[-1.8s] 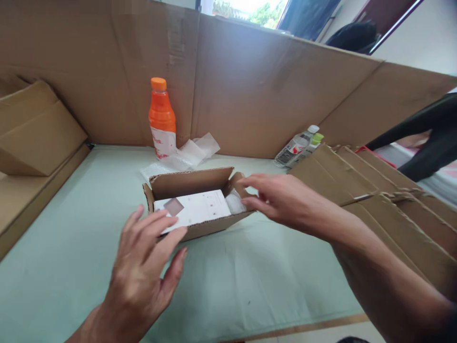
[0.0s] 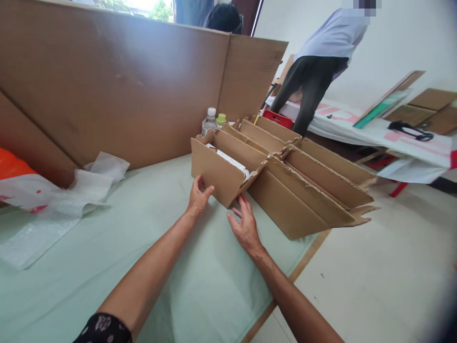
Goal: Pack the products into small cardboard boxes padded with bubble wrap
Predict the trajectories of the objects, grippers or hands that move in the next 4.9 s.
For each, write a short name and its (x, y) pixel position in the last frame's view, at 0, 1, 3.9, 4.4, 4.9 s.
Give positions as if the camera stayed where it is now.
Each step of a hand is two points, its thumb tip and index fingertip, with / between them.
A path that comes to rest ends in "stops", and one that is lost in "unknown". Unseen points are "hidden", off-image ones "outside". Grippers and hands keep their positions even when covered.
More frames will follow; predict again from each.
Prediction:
small cardboard box holding a white carton: (225, 170) (225, 157) stops
bubble wrap strip: (37, 236) (37, 236) (3, 228) (153, 224) (108, 249)
left hand: (213, 183)/(202, 172) (218, 239)/(219, 217) unknown
right hand: (228, 212)/(235, 191) (225, 207)/(225, 195) (70, 194)/(58, 197) (190, 218)/(184, 219) (117, 307)/(112, 260)

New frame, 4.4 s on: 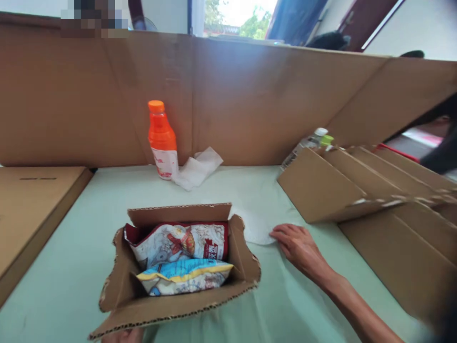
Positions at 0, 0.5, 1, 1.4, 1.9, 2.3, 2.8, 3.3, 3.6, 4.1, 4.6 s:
small cardboard box holding snack bags: hidden (180, 266) (190, 204) (193, 193) (192, 195) (193, 196) (192, 187) stops
bubble wrap strip: (253, 227) (297, 241) (297, 241) (297, 241) (256, 270) (275, 325) (268, 310) (246, 327) (204, 315) (200, 290) (198, 290)
right hand: (281, 235)/(269, 233) (229, 283)/(226, 242) (223, 228)/(220, 212) (235, 224)/(234, 205) (255, 298)/(249, 288) (225, 222)/(223, 204) (251, 234)/(249, 222) (229, 230)/(225, 226) (207, 246)/(204, 227) outside/(214, 340) outside/(198, 337)

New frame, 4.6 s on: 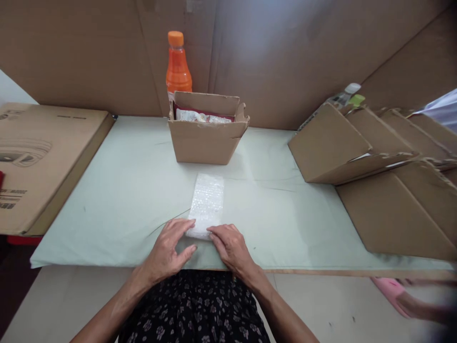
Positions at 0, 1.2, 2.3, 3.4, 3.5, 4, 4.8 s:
small cardboard box holding snack bags: (207, 131) (207, 131) (207, 131) (207, 131) (207, 131) (238, 139) (406, 236)
bubble wrap strip: (206, 207) (208, 208) (221, 201) (206, 124) (206, 124) (229, 141) (372, 221)
left hand: (192, 239)/(196, 219) (186, 225)/(182, 212) (201, 206)/(207, 183) (175, 136)/(172, 114) (172, 137)/(163, 115) (203, 159)/(195, 144) (318, 208)/(308, 188)
right hand: (211, 235)/(204, 232) (212, 224)/(207, 215) (233, 200)/(231, 197) (228, 116)/(226, 112) (245, 107)/(244, 104) (248, 163)/(251, 163) (379, 274)/(385, 272)

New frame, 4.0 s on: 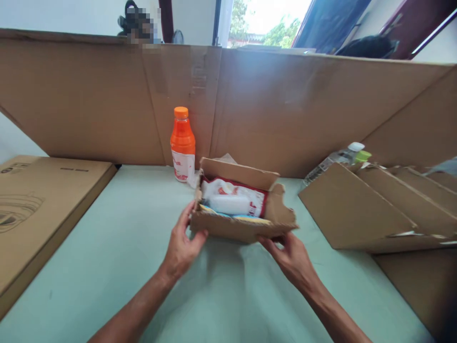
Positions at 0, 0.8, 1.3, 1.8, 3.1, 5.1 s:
small cardboard box holding snack bags: (239, 205) outside outside outside stops
bubble wrap strip: (229, 204) outside hidden hidden outside (252, 283)
left hand: (200, 229)/(191, 206) (366, 325)/(336, 275) outside/(420, 329) outside outside/(377, 328) (257, 285)/(246, 271)
right hand: (254, 233)/(257, 231) outside outside outside unknown

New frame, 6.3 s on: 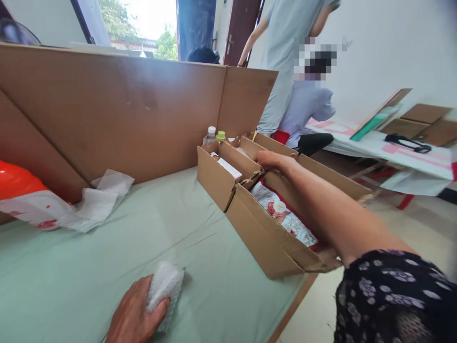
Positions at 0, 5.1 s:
bubble wrap strip: (164, 289) (160, 259)
left hand: (161, 293)/(161, 284) (164, 267)/(164, 252)

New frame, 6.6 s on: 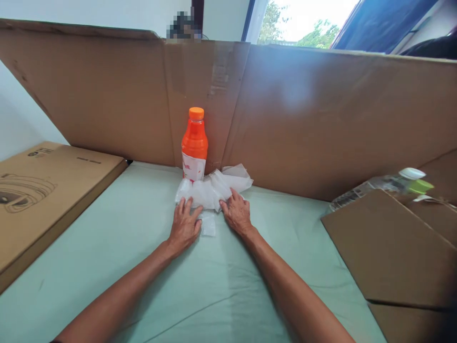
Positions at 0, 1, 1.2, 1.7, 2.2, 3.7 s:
small cardboard box holding snack bags: (418, 326) outside outside (215, 325) (230, 297) (257, 240)
bubble wrap piece: (224, 187) (232, 200) stops
left hand: (198, 221)/(201, 208) (146, 321)/(151, 296) (156, 334)/(164, 307) outside/(152, 311) (186, 320)/(187, 276) (206, 270)/(206, 237)
right hand: (221, 201)/(224, 197) outside outside unknown

